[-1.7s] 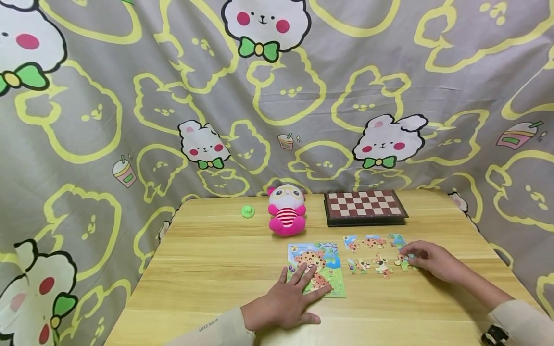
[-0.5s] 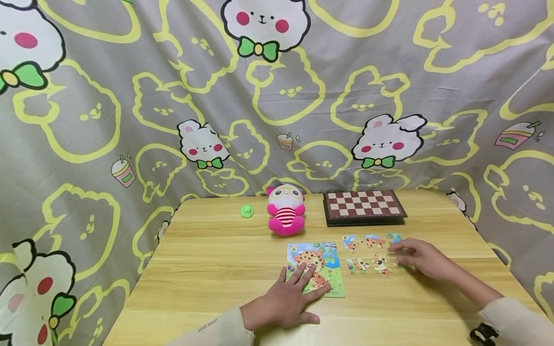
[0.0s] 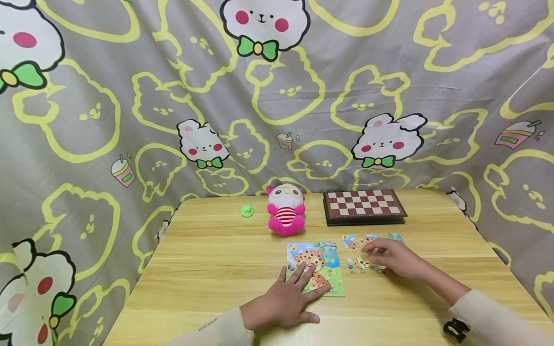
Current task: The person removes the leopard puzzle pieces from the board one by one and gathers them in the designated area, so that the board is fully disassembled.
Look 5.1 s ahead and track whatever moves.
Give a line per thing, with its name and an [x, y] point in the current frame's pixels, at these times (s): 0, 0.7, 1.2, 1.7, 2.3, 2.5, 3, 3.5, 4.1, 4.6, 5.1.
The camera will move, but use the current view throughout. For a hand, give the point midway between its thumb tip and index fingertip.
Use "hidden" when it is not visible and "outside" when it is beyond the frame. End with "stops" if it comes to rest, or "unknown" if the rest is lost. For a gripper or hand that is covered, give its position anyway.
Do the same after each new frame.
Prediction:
left hand: [329, 306] [329, 305] [328, 305] [314, 308] [297, 308] stops
right hand: [367, 257] [331, 267] [325, 268] [315, 272] [307, 282] [305, 282] [304, 283] [300, 284] [300, 284] [300, 280] [301, 275]

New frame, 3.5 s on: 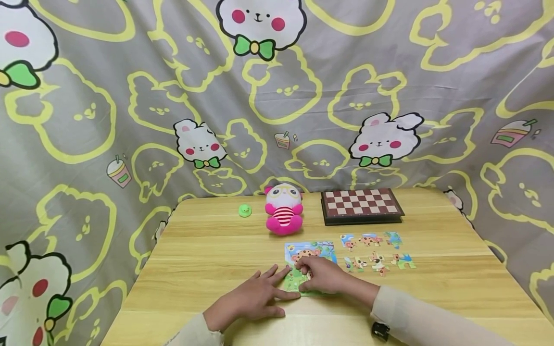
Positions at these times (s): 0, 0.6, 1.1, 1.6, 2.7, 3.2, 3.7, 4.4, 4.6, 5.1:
green grass corner puzzle piece: [293, 283] [294, 281] [294, 281] [296, 279] [314, 278] [329, 278] [348, 280] [357, 288] stops
right hand: [298, 284] [298, 284] [298, 280] [298, 275] [315, 268] [330, 268] [348, 271] [358, 281] stops

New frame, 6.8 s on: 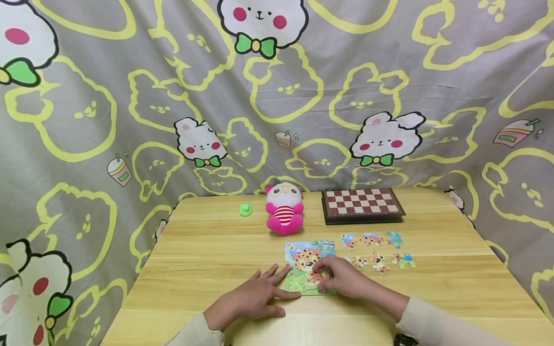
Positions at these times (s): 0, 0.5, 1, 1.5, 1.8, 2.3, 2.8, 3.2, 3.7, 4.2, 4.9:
leopard body puzzle piece: [313, 282] [312, 281] [312, 279] [312, 279] [312, 279] [318, 278] [332, 278] [348, 279] [365, 279] [382, 284] [388, 287]
right hand: [316, 282] [314, 284] [314, 285] [313, 279] [313, 279] [321, 276] [334, 274] [349, 274] [367, 276] [385, 281] [390, 283]

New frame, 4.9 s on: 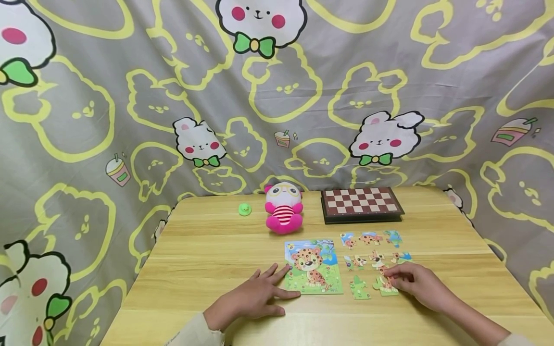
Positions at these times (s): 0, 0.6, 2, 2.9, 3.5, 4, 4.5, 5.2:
green corner puzzle piece with leopard tail: [332, 281] [332, 281] [332, 281] [332, 281] [332, 281] [330, 277] [329, 276] [344, 275]
right hand: [389, 282] [389, 282] [349, 277] [326, 277] [325, 281] [326, 281] [326, 275] [343, 270]

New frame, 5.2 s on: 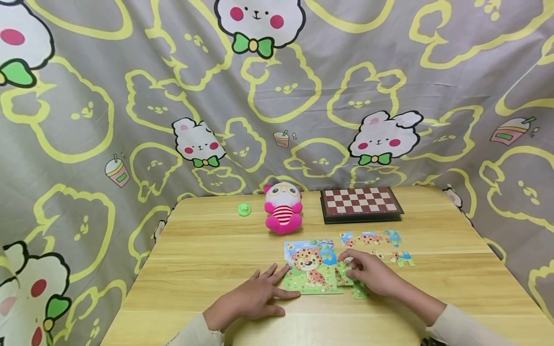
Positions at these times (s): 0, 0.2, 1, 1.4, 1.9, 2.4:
green corner puzzle piece with leopard tail: [343, 275] [349, 276] [387, 277] [409, 278] [418, 285] hidden
right hand: [343, 270] [349, 270] [387, 270] [407, 272] [417, 279] unknown

